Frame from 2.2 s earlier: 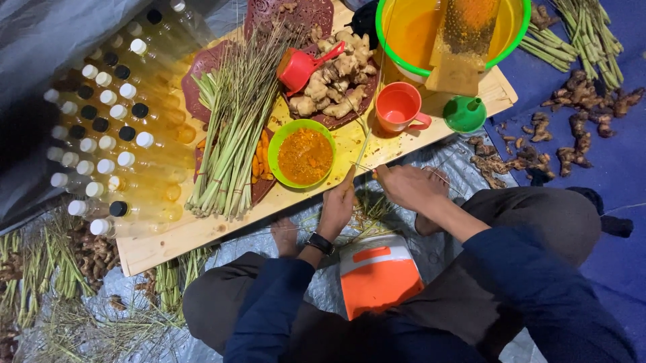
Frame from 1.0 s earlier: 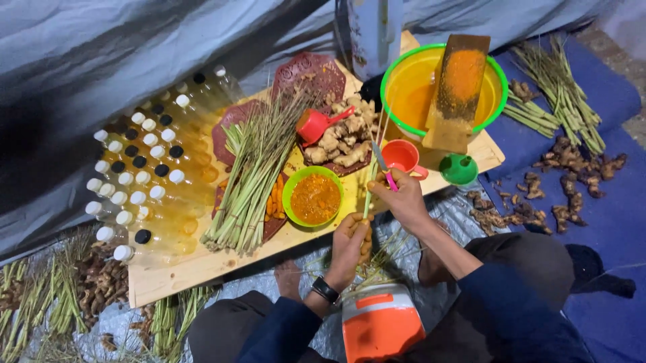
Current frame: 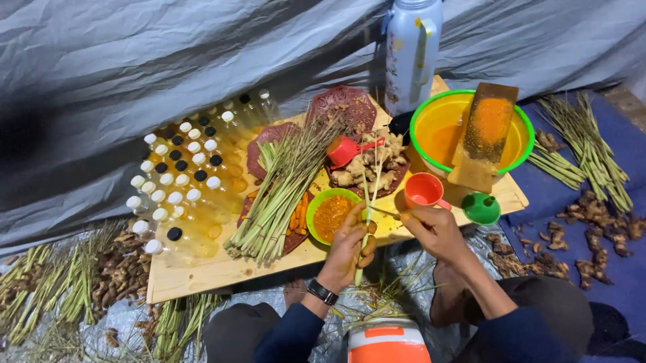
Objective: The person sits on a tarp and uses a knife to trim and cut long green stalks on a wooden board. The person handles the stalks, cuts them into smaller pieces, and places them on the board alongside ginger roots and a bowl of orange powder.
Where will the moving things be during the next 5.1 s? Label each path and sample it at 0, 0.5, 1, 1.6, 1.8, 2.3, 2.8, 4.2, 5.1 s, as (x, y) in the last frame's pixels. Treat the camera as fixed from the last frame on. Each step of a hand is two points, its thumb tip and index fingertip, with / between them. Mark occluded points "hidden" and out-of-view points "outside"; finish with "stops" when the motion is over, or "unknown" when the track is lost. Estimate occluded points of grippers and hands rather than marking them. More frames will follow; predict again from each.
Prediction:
small knife with pink handle: (394, 215) (387, 222) (381, 223) (376, 222) (381, 221) (448, 173) (420, 200) (417, 189) (394, 235)
lemongrass stalk: (367, 214) (369, 215) (369, 210) (370, 206) (373, 207) (395, 226) (389, 222) (378, 228) (376, 234)
left hand: (364, 227)/(365, 202) (364, 228)/(366, 205) (371, 229)/(377, 225) (385, 242)/(386, 236) (382, 243)/(384, 233) (392, 251)/(391, 215) (381, 235)/(387, 220) (376, 237)/(375, 221) (371, 246)/(373, 234)
right hand: (403, 219)/(412, 235) (395, 226)/(399, 226) (392, 225)/(400, 228) (392, 226)/(399, 228) (394, 222)/(402, 225) (451, 188)/(445, 190) (407, 203)/(409, 205) (404, 192)/(411, 204) (397, 234)/(407, 244)

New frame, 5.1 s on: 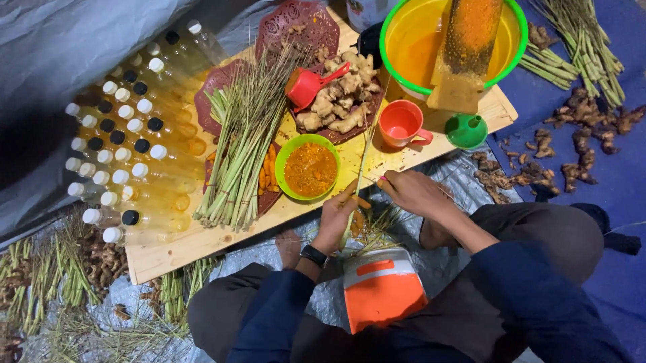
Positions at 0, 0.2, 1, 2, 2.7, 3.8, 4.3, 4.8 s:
small knife with pink handle: (378, 183) (378, 180) (374, 185) (370, 192) (367, 194) (367, 191) (370, 192) (372, 193)
left hand: (353, 197)/(355, 181) (356, 198)/(356, 180) (355, 203)/(355, 185) (351, 204)/(355, 188) (352, 210)/(356, 191) stops
right hand: (381, 182)/(393, 190) (381, 181)/(392, 191) (377, 190)/(388, 197) (377, 195)/(389, 202) (375, 203)/(383, 201) (386, 205)/(387, 200) (389, 203)/(391, 199) (392, 205)/(391, 198)

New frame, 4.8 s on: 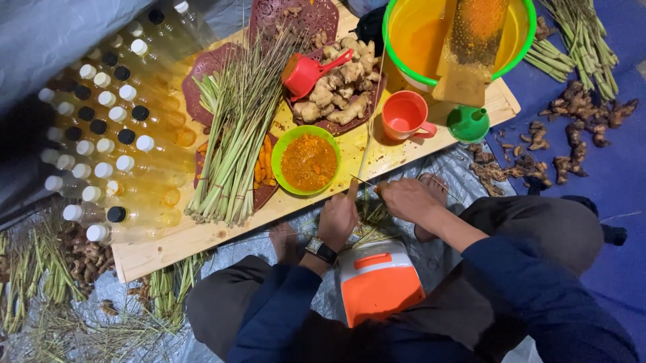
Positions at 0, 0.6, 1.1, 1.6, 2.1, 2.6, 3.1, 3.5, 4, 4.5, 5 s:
small knife with pink handle: (369, 184) (385, 187) (402, 136) (408, 144) (465, 115) (371, 151) (352, 123) (350, 60) (359, 70) (393, 85) (398, 76)
lemongrass stalk: (360, 171) (365, 176) (364, 164) (361, 166) (354, 224) (348, 184) (332, 162) (265, 106) (202, 72) (202, 95) (193, 97)
left hand: (351, 203)/(353, 179) (350, 196)/(354, 172) (370, 176)/(358, 173) (366, 182)/(364, 185) (340, 234)/(345, 218) (340, 196)/(348, 189) (324, 178)/(327, 164) (265, 140)/(269, 134) (214, 103)/(215, 94) (204, 114)/(207, 107) (188, 125)/(190, 119)
right hand: (389, 196)/(389, 189) (394, 196)/(403, 198) (401, 149)/(400, 163) (394, 156)/(399, 167) (441, 118)/(433, 111) (360, 165)/(358, 161) (341, 135)/(337, 121) (338, 71)/(338, 74) (346, 90)/(342, 76) (378, 88)/(377, 81) (388, 91)/(380, 83)

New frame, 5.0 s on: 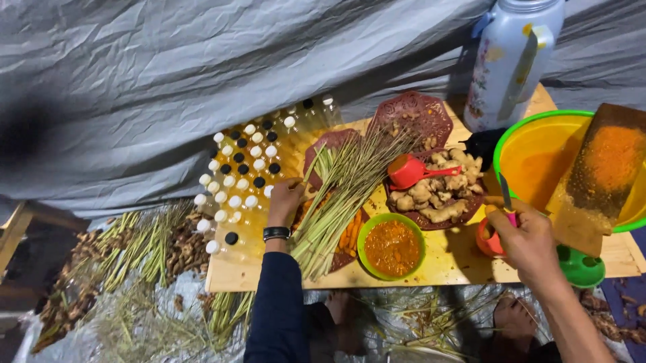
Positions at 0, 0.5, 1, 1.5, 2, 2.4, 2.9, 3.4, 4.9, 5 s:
small knife with pink handle: (508, 204) (454, 204) (461, 201) (466, 207) (468, 211) (462, 212) stops
left hand: (301, 187)/(303, 182) (297, 218)/(299, 217) (315, 242)/(308, 239) (302, 230)/(303, 230) (305, 217)/(306, 217) (309, 230)/(306, 228) (312, 227)/(306, 211) (313, 235)/(304, 212) (319, 223)/(316, 210) (318, 222)/(317, 210)
right hand: (493, 215)/(486, 204) (444, 216)/(440, 211) (451, 215)/(443, 204) (455, 220)/(447, 210) (457, 224)/(449, 213) (451, 226)/(445, 214) (449, 224)/(443, 213) (452, 225)/(447, 215) (452, 232)/(443, 220) (454, 232)/(444, 219)

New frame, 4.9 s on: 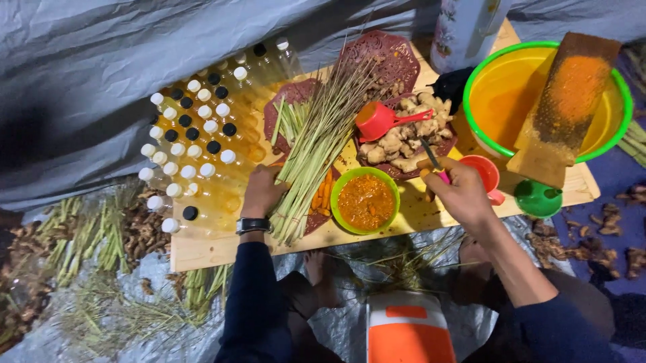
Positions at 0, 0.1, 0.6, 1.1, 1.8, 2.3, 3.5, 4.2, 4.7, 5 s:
small knife with pink handle: (436, 164) (437, 162) (434, 164) (433, 161) (430, 162) (435, 164) (414, 180) (413, 189) (412, 187) (417, 183)
lemongrass stalk: hidden hidden hidden hidden (310, 154) (314, 154) (349, 133) (372, 128) (366, 131) (367, 133)
left hand: (289, 187)/(284, 173) (287, 186)/(285, 173) (290, 185)/(284, 184) (303, 195)/(293, 187) (302, 192)/(300, 189) (308, 190)/(301, 186) (357, 161)/(360, 164) (377, 166)/(379, 162) (379, 174)/(381, 172) (378, 173)/(381, 166)
right hand: (429, 181)/(419, 170) (432, 180)/(421, 168) (424, 178)/(419, 168) (423, 175)/(417, 166) (422, 180)/(412, 169) (427, 182)/(419, 170) (393, 203)/(395, 191) (396, 211)/(393, 203) (393, 202)/(394, 203) (402, 198)/(400, 202)

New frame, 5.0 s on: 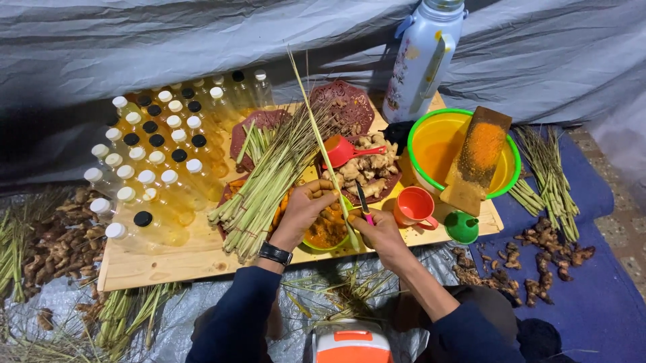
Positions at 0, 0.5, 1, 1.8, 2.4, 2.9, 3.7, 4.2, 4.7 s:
small knife with pink handle: (364, 207) (373, 201) (392, 188) (421, 176) (429, 177) (432, 178) (434, 178) (411, 195) (404, 200)
lemongrass stalk: (327, 161) (337, 173) (369, 191) (390, 184) (401, 180) (396, 183) (403, 184) (390, 191) (386, 192)
left hand: (336, 195)/(336, 191) (339, 194)/(338, 193) (362, 222)/(361, 219) (369, 229)/(377, 203) (367, 223)/(376, 200) (367, 222)/(375, 201) (370, 223)/(371, 213) (370, 227)/(365, 216) (366, 223)/(363, 217)
right hand: (353, 219)/(350, 223) (354, 215)/(354, 206) (364, 199)/(370, 194) (390, 186)/(399, 183) (398, 184)/(408, 182) (398, 183)/(408, 182) (402, 183)/(412, 183) (384, 205)/(391, 203) (379, 205)/(385, 200)

